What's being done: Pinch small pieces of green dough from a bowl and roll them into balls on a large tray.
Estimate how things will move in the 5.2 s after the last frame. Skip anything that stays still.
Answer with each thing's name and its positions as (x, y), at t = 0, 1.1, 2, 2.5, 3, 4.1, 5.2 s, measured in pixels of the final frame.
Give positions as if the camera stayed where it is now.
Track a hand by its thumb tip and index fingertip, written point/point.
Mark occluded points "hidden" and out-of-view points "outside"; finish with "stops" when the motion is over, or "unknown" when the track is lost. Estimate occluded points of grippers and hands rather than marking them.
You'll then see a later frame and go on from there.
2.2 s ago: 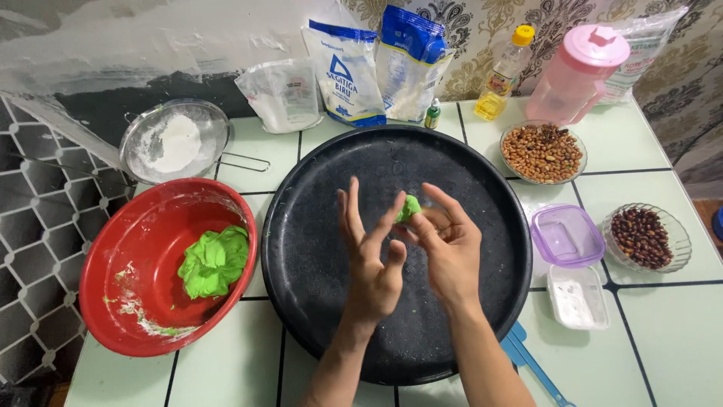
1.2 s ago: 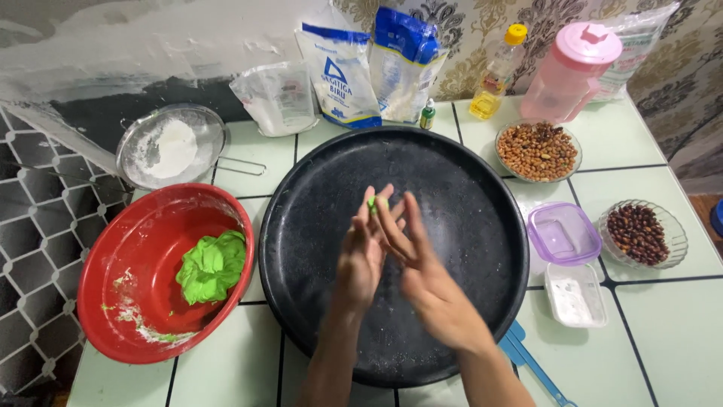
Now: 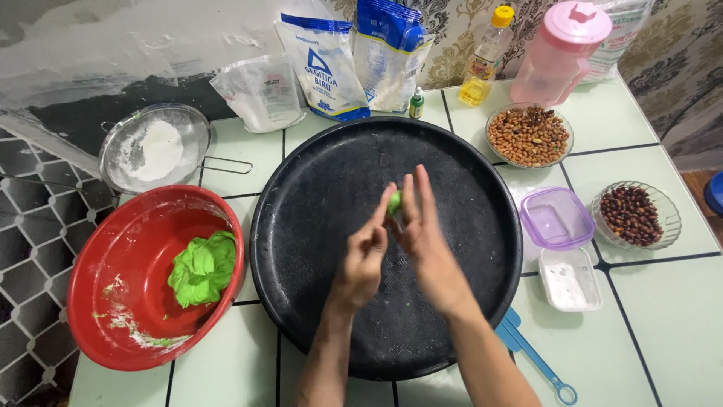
small piece of green dough: (394, 202) (437, 201) (371, 225) (407, 249) (407, 249) hidden (388, 208)
left hand: (371, 227)/(386, 190) (317, 223)/(306, 181) (384, 224)/(385, 228) (496, 290)/(485, 212) (534, 255)/(554, 231) (400, 260)/(401, 250) (383, 209)/(387, 197)
right hand: (411, 222)/(414, 170) (421, 209)/(422, 185) (429, 220)/(419, 205) (544, 219)/(539, 211) (513, 230)/(538, 245) (423, 221)/(419, 218) (384, 220)/(389, 186)

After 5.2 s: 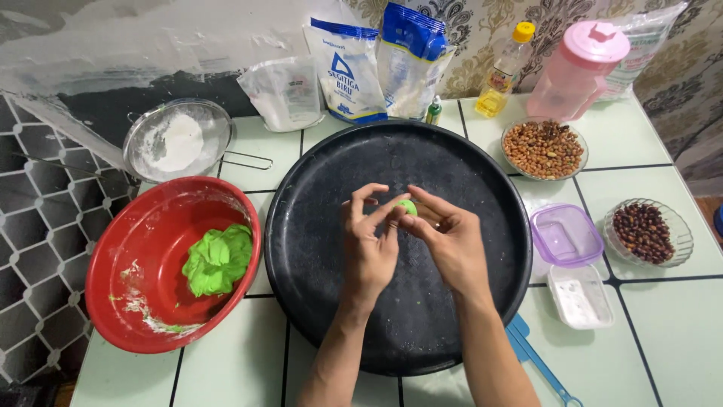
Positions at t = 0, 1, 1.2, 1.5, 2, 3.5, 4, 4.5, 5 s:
small piece of green dough: (407, 208) (412, 200) (382, 194) (380, 203) (415, 208) (410, 214) (416, 224) (381, 214) (404, 212)
left hand: (402, 208)/(406, 198) (385, 207)/(406, 184) (379, 202)/(384, 175) (368, 199)/(391, 186) (378, 217)/(391, 176) (389, 214)/(413, 195) (412, 220)/(415, 209) (385, 209)/(399, 202) (387, 213)/(409, 197)
right hand: (402, 220)/(407, 188) (419, 203)/(419, 185) (415, 214)/(411, 172) (429, 209)/(424, 190) (401, 221)/(413, 178) (404, 222)/(410, 183) (405, 228)/(416, 192) (433, 225)/(412, 175) (398, 219)/(405, 177)

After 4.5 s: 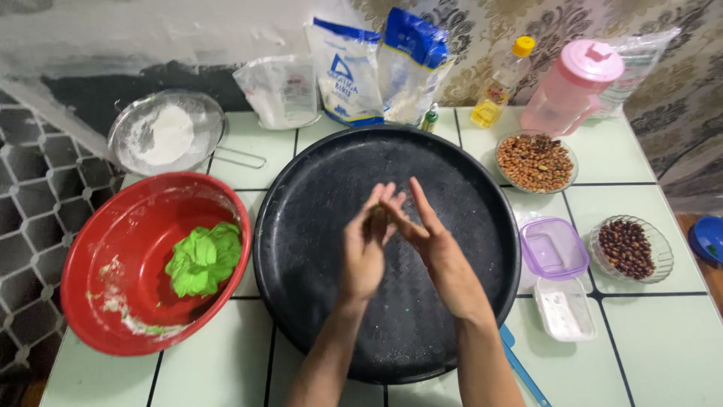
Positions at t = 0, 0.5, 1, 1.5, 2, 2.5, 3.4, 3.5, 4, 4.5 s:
small piece of green dough: (378, 220) (402, 220) (410, 228) (371, 209) (404, 222) (412, 202) (412, 232) (417, 230) (414, 234) (381, 196)
left hand: (381, 215)/(396, 208) (386, 221)/(407, 204) (398, 220)/(408, 212) (383, 211)/(383, 187) (398, 223)/(393, 181) (391, 209)/(408, 189) (408, 234)/(417, 197) (416, 241)/(426, 208) (410, 240)/(414, 225) (380, 212)/(381, 185)
right hand: (433, 235)/(412, 183) (396, 226)/(403, 184) (409, 226)/(421, 186) (443, 225)/(420, 178) (403, 231)/(415, 184) (425, 209)/(427, 178) (401, 235)/(420, 180) (404, 237)/(420, 180) (407, 240)/(406, 210) (411, 229)/(402, 182)

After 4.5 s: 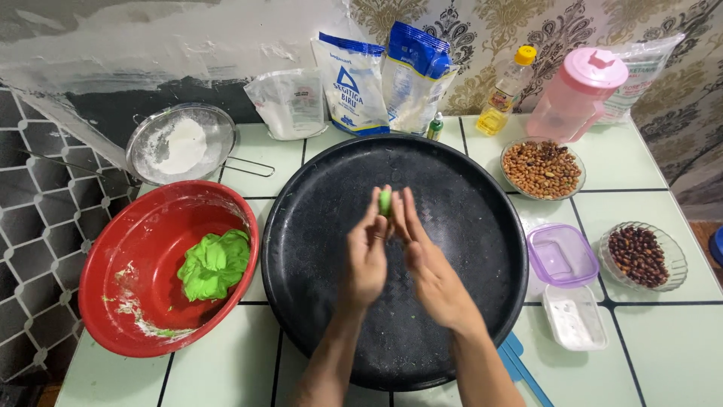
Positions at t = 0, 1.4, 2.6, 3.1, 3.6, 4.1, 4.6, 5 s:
small piece of green dough: (385, 202) (408, 208) (402, 243) (383, 218) (410, 231) (413, 213) (401, 227) (410, 235)
left hand: (384, 218)/(385, 191) (394, 225)/(401, 201) (392, 236)/(397, 226) (392, 229)/(386, 204) (391, 232)/(396, 193) (390, 228)/(405, 201) (394, 228)/(405, 214) (416, 244)/(425, 215)
right hand: (413, 234)/(406, 188) (417, 218)/(419, 186) (403, 246)/(410, 198) (459, 235)/(427, 193) (409, 235)/(422, 191) (414, 226)/(426, 188) (407, 236)/(409, 191) (409, 238)/(422, 199)

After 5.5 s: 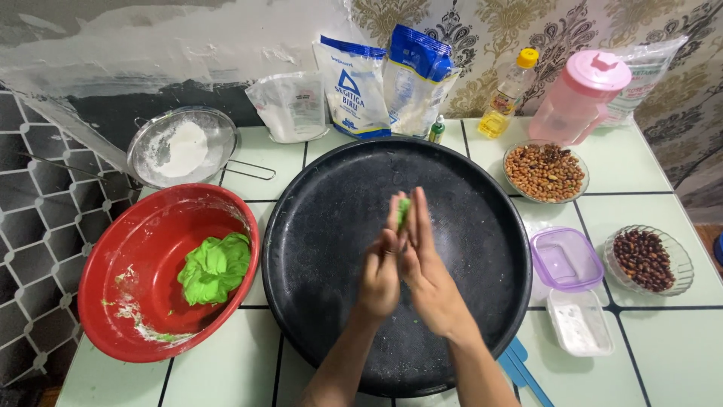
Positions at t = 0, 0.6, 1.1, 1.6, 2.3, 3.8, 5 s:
small piece of green dough: (403, 210) (408, 227) (400, 224) (404, 226) (415, 227) (420, 240) (423, 234)
left hand: (391, 220)/(402, 203) (384, 244)/(395, 200) (367, 222)/(396, 208) (427, 255)/(399, 203) (388, 236)/(412, 211) (403, 251)/(394, 195) (395, 265)/(414, 203)
right hand: (417, 244)/(420, 192) (406, 238)/(423, 189) (419, 228)/(433, 189) (461, 216)/(457, 186) (411, 236)/(418, 190) (413, 247)/(424, 194) (417, 240)/(432, 188)

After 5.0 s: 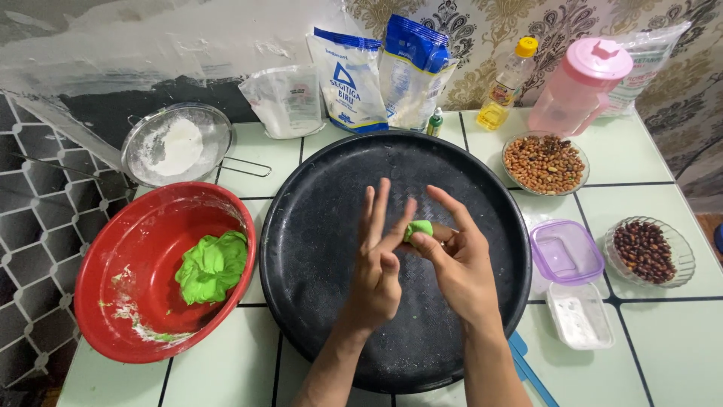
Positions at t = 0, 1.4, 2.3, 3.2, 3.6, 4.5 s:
small piece of green dough: (419, 230) (418, 231) (376, 224) (402, 234) (396, 221) (382, 236)
left hand: (389, 263)/(409, 199) (406, 247)/(411, 201) (375, 226)/(383, 212) (381, 225)/(394, 220) (401, 238)/(389, 196) (363, 236)/(399, 226)
right hand: (413, 236)/(428, 183) (416, 238)/(426, 186) (437, 239)/(430, 206) (410, 238)/(419, 198) (470, 257)/(467, 189) (406, 247)/(408, 202)

